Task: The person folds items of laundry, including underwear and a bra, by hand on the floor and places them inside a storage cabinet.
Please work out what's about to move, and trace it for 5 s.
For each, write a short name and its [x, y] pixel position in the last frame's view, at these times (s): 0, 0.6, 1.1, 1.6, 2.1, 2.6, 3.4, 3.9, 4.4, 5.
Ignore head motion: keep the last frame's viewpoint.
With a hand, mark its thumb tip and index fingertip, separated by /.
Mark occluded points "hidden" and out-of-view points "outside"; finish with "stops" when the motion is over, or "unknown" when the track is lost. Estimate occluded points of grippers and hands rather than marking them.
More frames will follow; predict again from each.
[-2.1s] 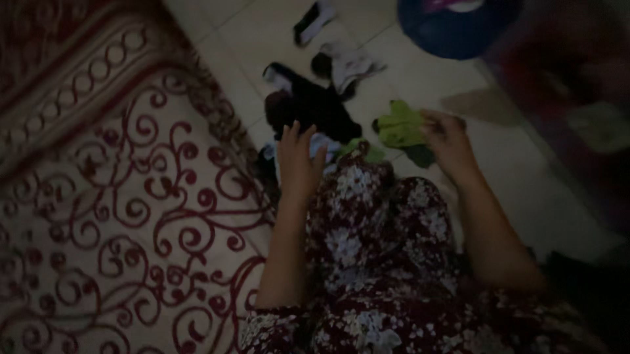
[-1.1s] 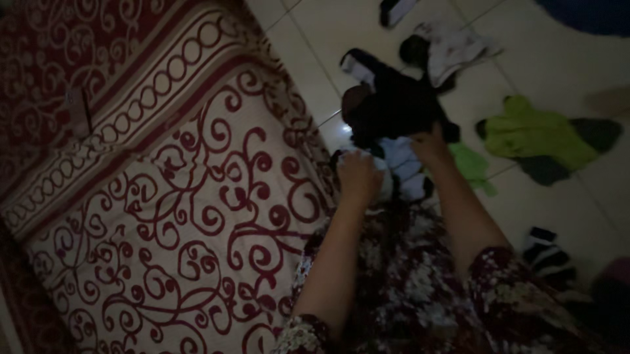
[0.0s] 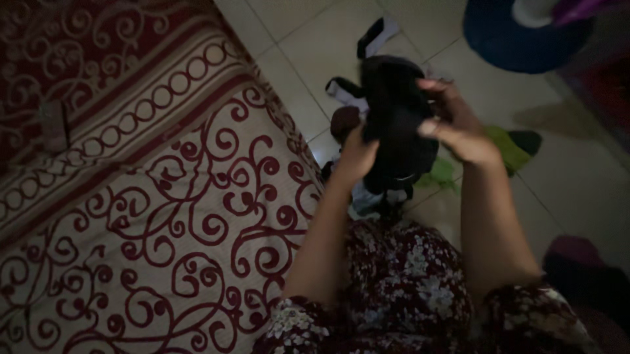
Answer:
black garment: [397, 118] [453, 182] [441, 185] [438, 161] [441, 141] [441, 133] [544, 163] [407, 291] [406, 267] [405, 273]
left hand: [384, 129]/[382, 118] [422, 184]/[412, 142] [437, 142]/[424, 126] [420, 125]/[404, 115] [391, 114]/[386, 106] [361, 89]/[361, 81] [487, 92]/[500, 72] [310, 245]/[316, 233] [315, 238]/[311, 249] [318, 246]/[310, 241]
right hand: [420, 124]/[424, 87] [496, 140]/[499, 126] [449, 165]/[476, 132] [535, 140]/[540, 117] [601, 129]/[581, 106] [600, 119]/[590, 105] outside outside [506, 218]/[512, 218] [503, 222]/[507, 219]

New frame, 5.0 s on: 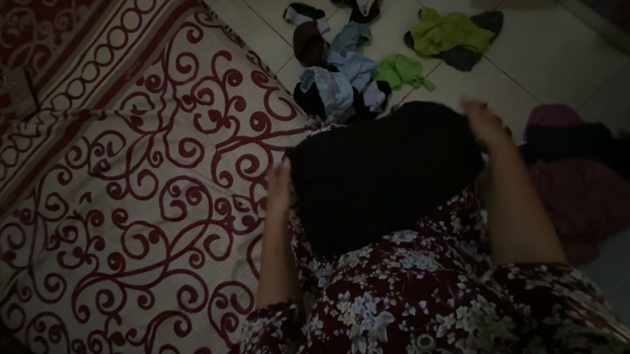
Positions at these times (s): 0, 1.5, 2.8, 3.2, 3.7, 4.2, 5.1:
black garment: [379, 175] [391, 167] [392, 168] [387, 173] [439, 143] [446, 148] [341, 138]
left hand: [286, 162]/[281, 165] [298, 153]/[298, 154] [290, 156]/[277, 146] [314, 185]/[308, 185] [458, 155]/[440, 117] [445, 162]/[437, 125] [326, 139]/[344, 140]
right hand: [466, 102]/[471, 101] [470, 103]/[475, 116] [495, 105]/[503, 94] [414, 139]/[424, 108] [532, 101]/[485, 115] [492, 132]/[501, 109] [430, 106]/[430, 98]

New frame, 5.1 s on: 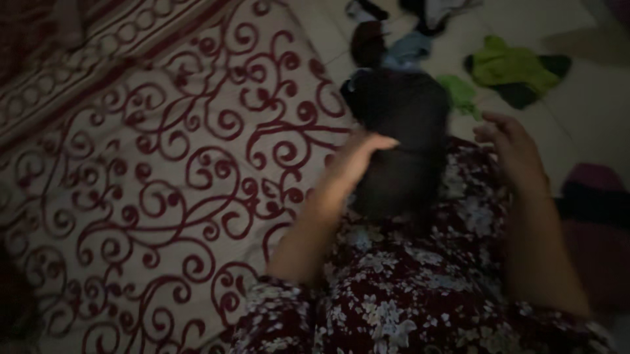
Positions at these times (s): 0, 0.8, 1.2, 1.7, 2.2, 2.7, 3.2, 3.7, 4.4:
black garment: [399, 138] [267, 104] [271, 114] [270, 103] [297, 104] [466, 81] outside outside hidden
left hand: [385, 135]/[400, 140] [269, 141]/[243, 133] [254, 149]/[253, 151] [252, 141]/[249, 133] [269, 98]/[279, 80] [474, 48]/[503, 27] outside outside unknown
right hand: [488, 126]/[487, 119] [315, 101]/[320, 91] [313, 122]/[321, 109] [294, 144]/[262, 124] [295, 87]/[296, 108] [578, 73]/[593, 51] outside outside outside

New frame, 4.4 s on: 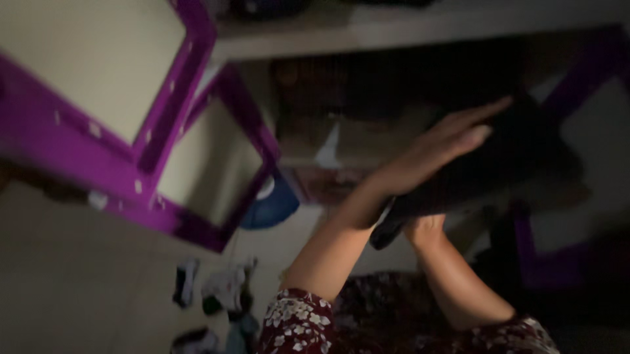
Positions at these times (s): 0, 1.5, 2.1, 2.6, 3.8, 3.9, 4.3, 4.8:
black garment: [492, 162] outside hidden hidden hidden hidden hidden hidden
lime green underwear: [311, 283] [311, 283] [311, 283] [311, 283] [316, 305] [316, 305] [319, 329] outside
dark green garment: [341, 280] [341, 280] [341, 280] [341, 280] [341, 280] [341, 280] [325, 312] [253, 329]
left hand: [485, 137]/[502, 102] outside [365, 7]/outside [254, 274]/[223, 248] outside outside outside outside
right hand: [417, 204]/[428, 159] outside [421, 5]/outside [329, 253]/[335, 217] [311, 311]/[316, 296] [312, 311]/[318, 296] [315, 325]/[321, 309] [291, 348]/[282, 339]

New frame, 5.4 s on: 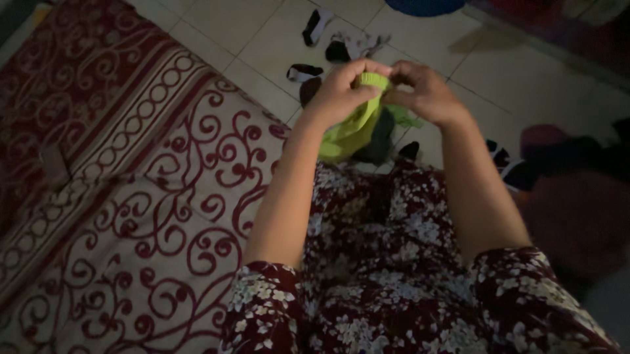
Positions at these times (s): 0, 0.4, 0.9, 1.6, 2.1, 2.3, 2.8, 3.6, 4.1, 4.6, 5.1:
lime green underwear: [356, 120] [402, 136] [337, 146] [357, 135] [386, 204] [383, 210] [380, 210] [380, 206] [381, 207] [421, 204] [376, 183]
left hand: [377, 86]/[383, 71] [365, 91]/[344, 90] [373, 94]/[358, 104] [287, 135]/[273, 140] [333, 166]/[322, 167] [348, 202]/[343, 183] [351, 243]/[347, 239] [343, 210]/[330, 214] [347, 212]/[344, 207] [401, 213]/[388, 198] [359, 190]/[349, 179]
right hand: [387, 99]/[383, 78] [425, 75]/[416, 68] [380, 102]/[360, 82] [466, 95]/[465, 98] [451, 150]/[456, 148] [430, 182]/[427, 177] [420, 249]/[417, 241] [430, 209]/[441, 208] [396, 214]/[388, 204] [453, 195]/[452, 192] [401, 163]/[410, 161]

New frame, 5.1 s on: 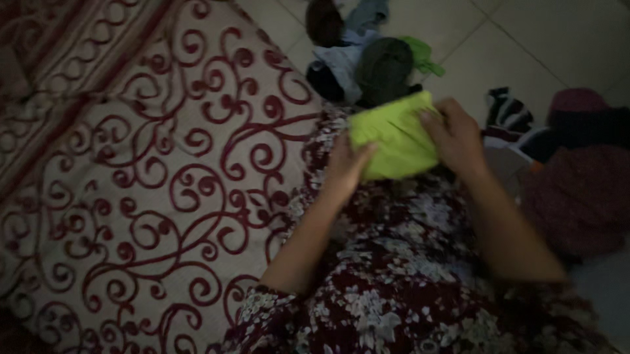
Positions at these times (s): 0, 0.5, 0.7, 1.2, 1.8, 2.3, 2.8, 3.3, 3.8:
lime green underwear: [396, 138] [248, 94] [247, 92] [237, 99] [232, 87] stops
white patterned underwear: hidden outside outside outside outside outside outside outside [378, 1]
left hand: [374, 145]/[362, 134] [238, 108]/[233, 104] [238, 111]/[232, 108] [268, 86]/[239, 75] [352, 86]/[347, 76] [344, 92]/[344, 76] [334, 5]/[332, 6] outside/[359, 10] outside/[308, 4]
right hand: [425, 116]/[433, 115] [266, 76]/[272, 72] [259, 73]/[268, 70] [273, 74]/[271, 67] [375, 13]/[380, 15] [365, 7]/outside outside outside outside

